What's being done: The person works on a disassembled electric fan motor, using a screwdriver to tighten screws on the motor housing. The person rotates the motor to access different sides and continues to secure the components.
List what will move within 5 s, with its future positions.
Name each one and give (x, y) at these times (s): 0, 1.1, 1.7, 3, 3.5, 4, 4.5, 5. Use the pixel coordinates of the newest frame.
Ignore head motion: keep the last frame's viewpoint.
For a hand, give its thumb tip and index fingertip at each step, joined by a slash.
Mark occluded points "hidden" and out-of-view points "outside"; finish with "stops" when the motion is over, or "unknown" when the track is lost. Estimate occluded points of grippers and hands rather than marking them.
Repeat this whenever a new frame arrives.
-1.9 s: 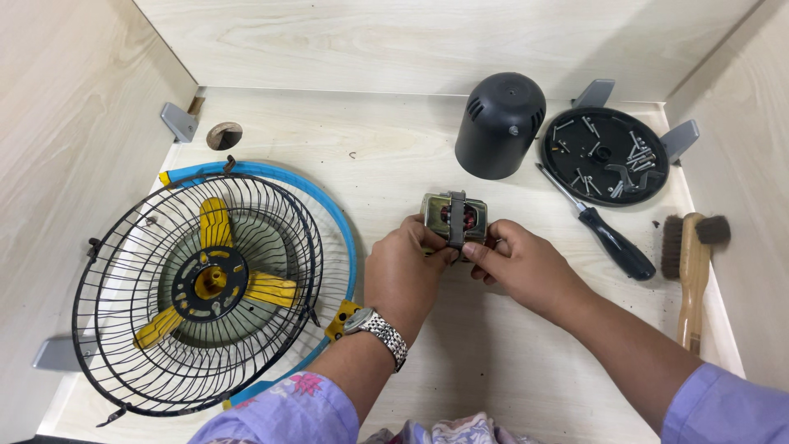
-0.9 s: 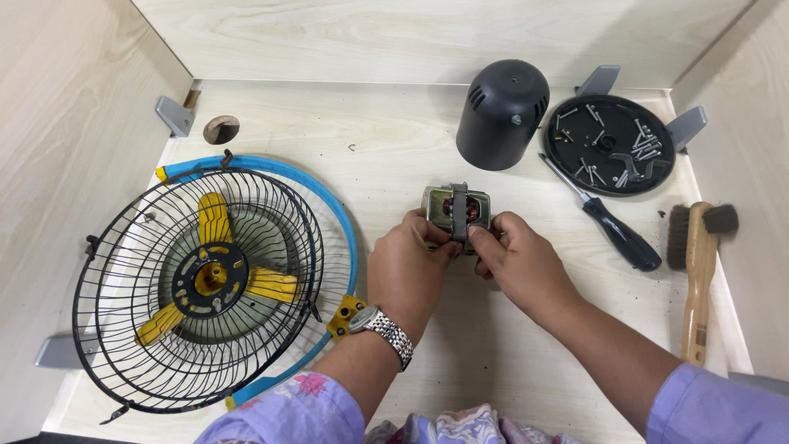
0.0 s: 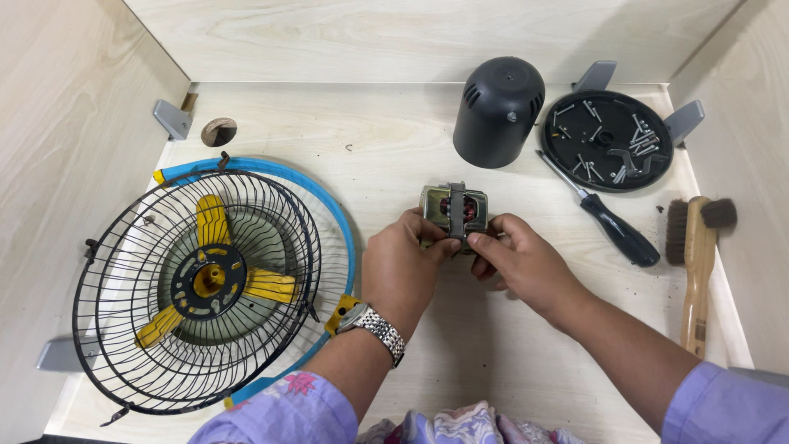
right hand: (472, 233)/(475, 238) (471, 246)/(473, 234) (469, 245)/(465, 212) (468, 244)/(468, 224) (469, 234)/(467, 221) (469, 243)/(468, 220) (471, 238)/(465, 218) (469, 230)/(468, 226)

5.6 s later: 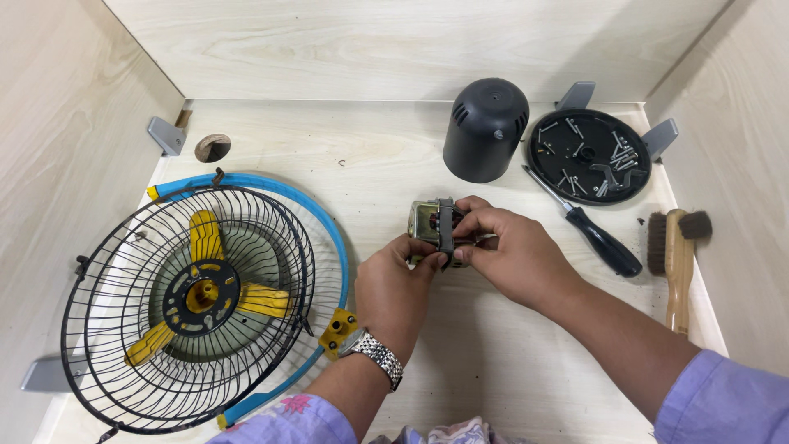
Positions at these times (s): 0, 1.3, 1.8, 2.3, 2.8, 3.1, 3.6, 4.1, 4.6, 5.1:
left hand: (442, 255)/(429, 255) (453, 262)/(429, 257) (452, 260)/(430, 256) (452, 263)/(433, 259) (453, 263)/(434, 256) (451, 264)/(433, 260) (450, 262)/(433, 258) (447, 265)/(432, 261) (448, 262)/(433, 260) (451, 247)/(389, 179)

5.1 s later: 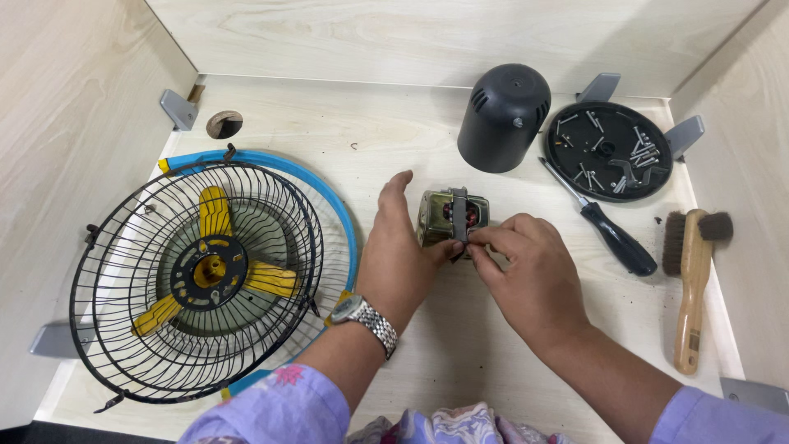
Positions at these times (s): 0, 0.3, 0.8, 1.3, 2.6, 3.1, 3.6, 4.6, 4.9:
left hand: (463, 236)/(404, 164) (460, 258)/(427, 194) (456, 248)/(428, 195) (452, 249)/(424, 203) (456, 250)/(428, 209) stops
right hand: (473, 252)/(477, 240) (472, 251)/(474, 242) (471, 247)/(483, 247) (482, 245)/(485, 214) (483, 243)/(484, 237) (482, 238)/(481, 234) (483, 243)/(483, 237) stops

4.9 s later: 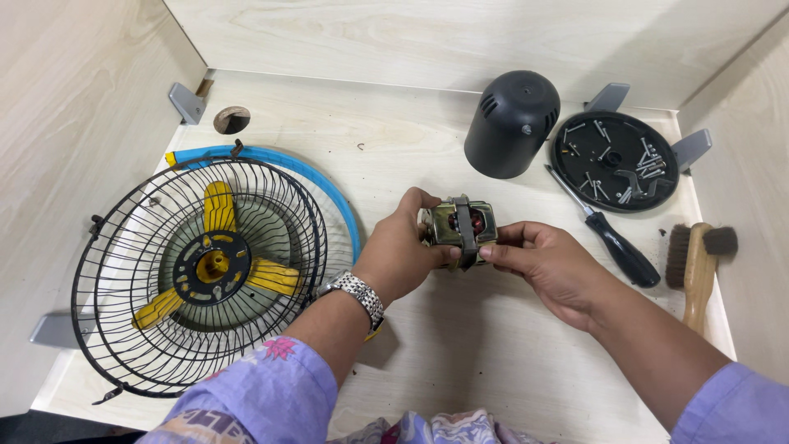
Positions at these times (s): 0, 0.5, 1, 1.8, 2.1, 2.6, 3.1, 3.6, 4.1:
left hand: (459, 253)/(434, 209) (461, 256)/(435, 208) (462, 258)/(434, 209) (460, 261)/(432, 215) (462, 260)/(432, 215) (462, 261)/(435, 211) (462, 260)/(435, 212) (465, 259)/(432, 205) (476, 253)/(431, 204)

